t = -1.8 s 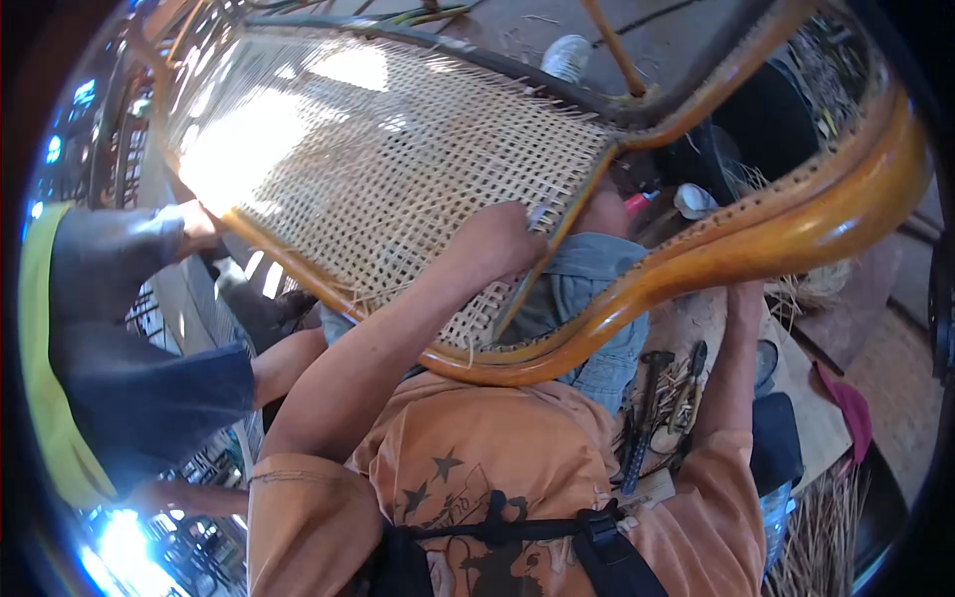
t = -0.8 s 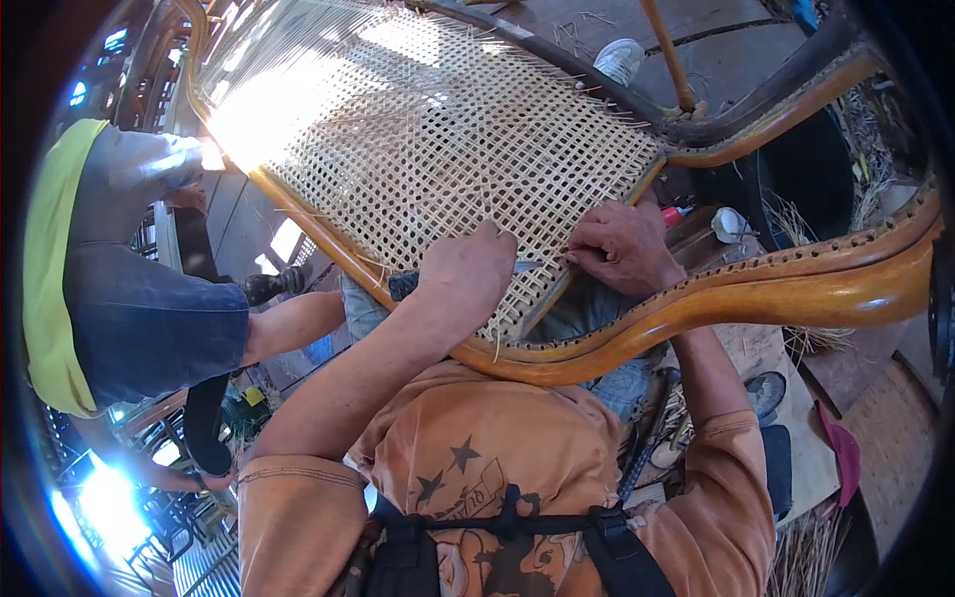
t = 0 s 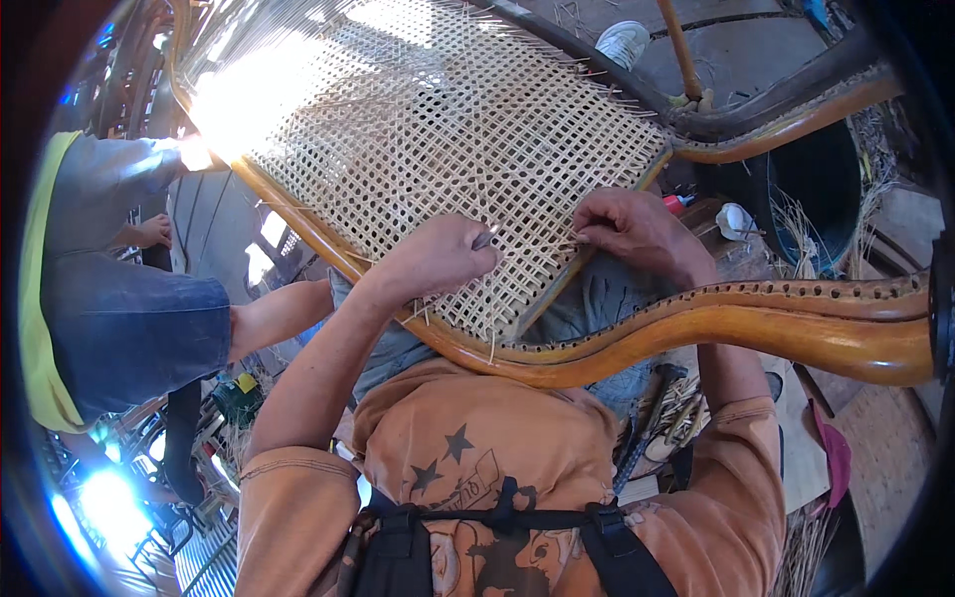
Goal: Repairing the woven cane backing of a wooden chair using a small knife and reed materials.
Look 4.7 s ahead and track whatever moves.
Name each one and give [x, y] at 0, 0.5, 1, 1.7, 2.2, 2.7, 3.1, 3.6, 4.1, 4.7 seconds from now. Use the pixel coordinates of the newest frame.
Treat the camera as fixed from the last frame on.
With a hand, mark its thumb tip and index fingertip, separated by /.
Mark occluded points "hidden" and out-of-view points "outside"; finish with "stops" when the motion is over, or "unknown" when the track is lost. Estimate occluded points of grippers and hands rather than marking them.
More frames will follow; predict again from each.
small knife with a dark handle: [455, 251] [452, 253] [367, 212] [643, 252] [618, 242] [616, 249] [648, 241] [622, 237] [640, 254] [851, 406]
left hand: [496, 255]/[469, 269] [491, 260]/[463, 273] [387, 128]/[410, 161] [493, 270]/[468, 271] [490, 266]/[467, 272] [487, 270]/[462, 279] [512, 268]/[502, 246] [551, 306]/[560, 253] [487, 264]/[471, 262] [354, 312]/[350, 313]
right hand: [582, 239]/[585, 231] [576, 245]/[582, 230] [609, 196]/[596, 193] [658, 277]/[653, 259] [638, 249]/[643, 236] [629, 265]/[635, 242] [671, 260]/[658, 235] [640, 250]/[636, 220] [669, 275]/[660, 239] [871, 388]/[878, 352]

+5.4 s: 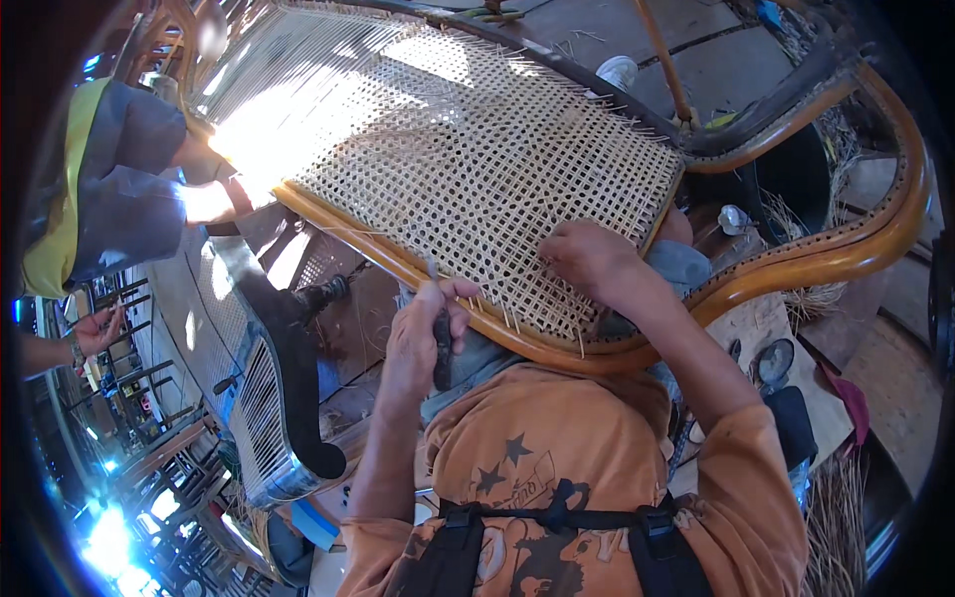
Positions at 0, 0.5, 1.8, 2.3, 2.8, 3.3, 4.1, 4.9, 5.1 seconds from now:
small knife with a dark handle: [440, 325] [479, 299] hidden [519, 244] [477, 226] [425, 246] [483, 289] [368, 411] [356, 408]
left hand: [432, 284]/[473, 296] [490, 299]/[476, 303] [544, 270]/[542, 264] [544, 260]/[541, 255] [517, 257]/[519, 250] [478, 261]/[474, 254] [501, 282]/[490, 286] [331, 409]/[343, 398] [315, 415]/[331, 397]
right hand: [555, 266]/[552, 254] [548, 268]/[545, 256] [604, 276]/[603, 275] [587, 260]/[593, 259] [617, 255]/[620, 252] [616, 250]/[622, 240] [628, 177]/[632, 188] [629, 172]/[638, 161] [637, 167]/[644, 158]

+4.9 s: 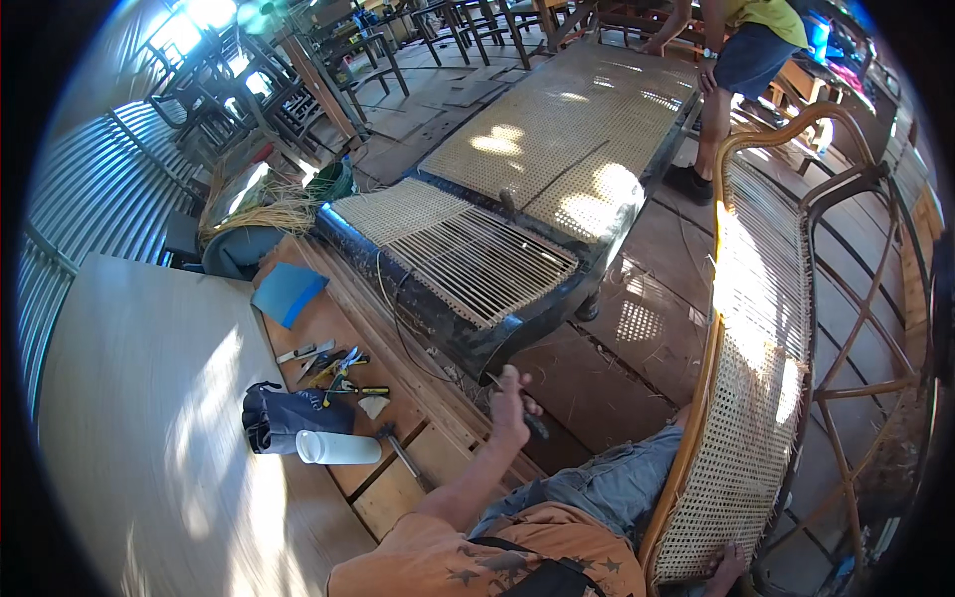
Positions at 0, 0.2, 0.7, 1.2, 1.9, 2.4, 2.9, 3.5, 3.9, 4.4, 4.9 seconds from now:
small knife with a dark handle: [519, 409] [522, 398] [507, 421] [509, 399] [512, 419] [614, 463] [611, 459] [654, 460] [684, 483] [677, 485] [688, 491]
left hand: [513, 368]/[522, 377] [505, 352]/[521, 365] [483, 382]/[497, 389] [482, 361]/[499, 373] [509, 380]/[513, 392] [624, 462]/[619, 462] [626, 451]/[612, 459] [679, 460]/[674, 441] [697, 486]/[694, 474] [691, 491]/[687, 481] [684, 458]/[673, 456]
right hand: [729, 542]/[732, 542] [736, 546]/[737, 546] [730, 544]/[727, 550] [730, 547]/[726, 551] [739, 559]/[731, 566] [742, 560]/[731, 566] [741, 558]/[731, 564] [717, 558]/[732, 548] [721, 542]/[719, 545] [715, 547]/[716, 547] [721, 535]/[718, 531]

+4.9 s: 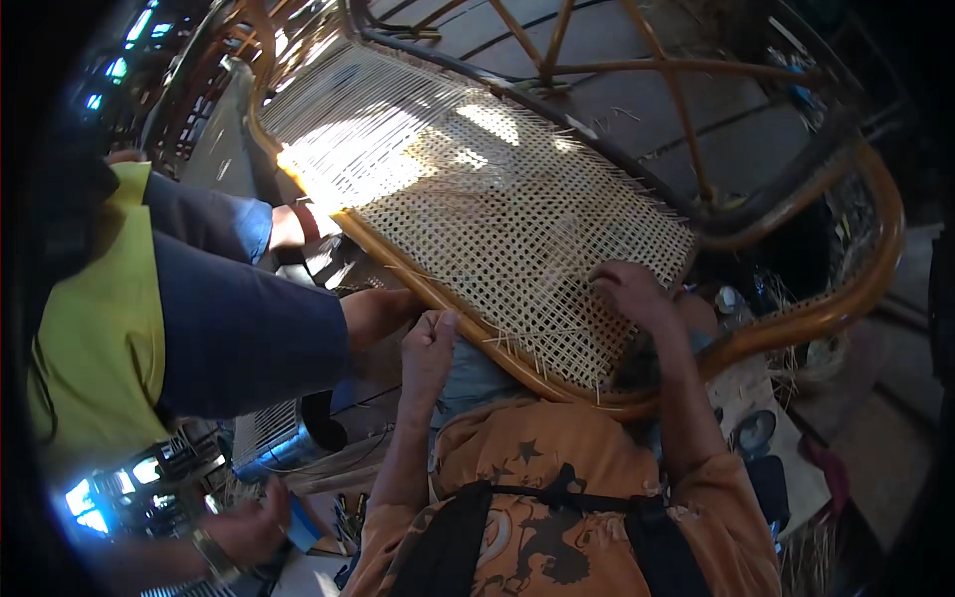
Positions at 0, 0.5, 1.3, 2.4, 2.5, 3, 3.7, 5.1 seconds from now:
small knife with a dark handle: [489, 327] [497, 320] [541, 312] [520, 295] [498, 296] [541, 311] [538, 303] [536, 315]
left hand: [452, 318]/[454, 322] [506, 317]/[501, 324] [565, 324]/[561, 322] [553, 325]/[533, 311] [531, 321]/[517, 304] [564, 328]/[559, 326] [566, 330]/[558, 320] [554, 345]/[556, 332]
right hand: [596, 283]/[595, 280] [572, 301]/[570, 304] [603, 335]/[605, 338] [597, 323]/[606, 321] [556, 325]/[556, 329] [584, 339]/[593, 343] [591, 337]/[588, 331] [588, 338]/[599, 335]

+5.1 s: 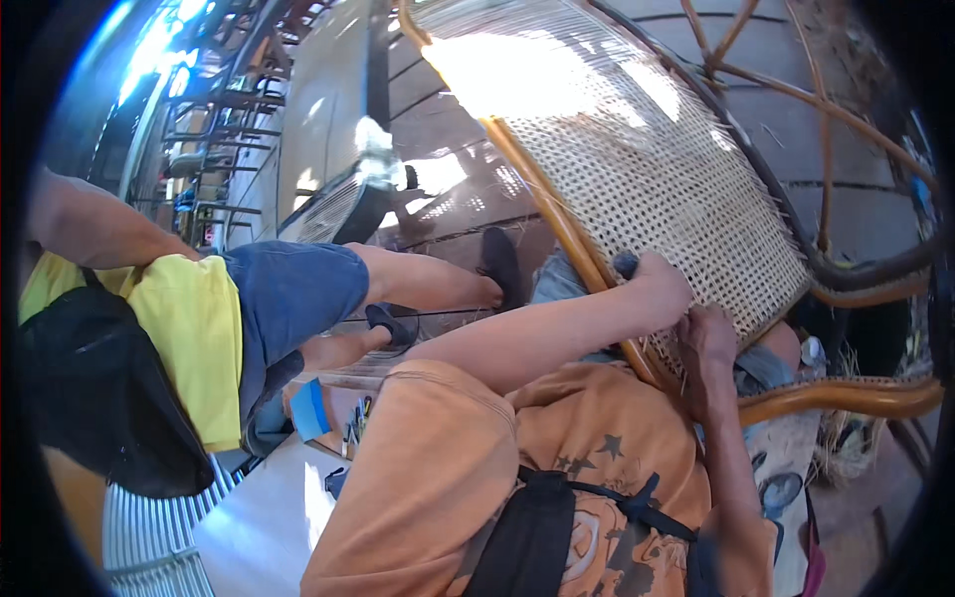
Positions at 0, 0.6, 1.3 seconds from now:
small knife with a dark handle: [646, 281] [624, 280] [650, 279]
left hand: [654, 316]/[658, 305] [634, 287]/[625, 287] [655, 321]/[659, 308]
right hand: [683, 324]/[692, 325] [662, 308]/[660, 316] [669, 318]/[681, 323]

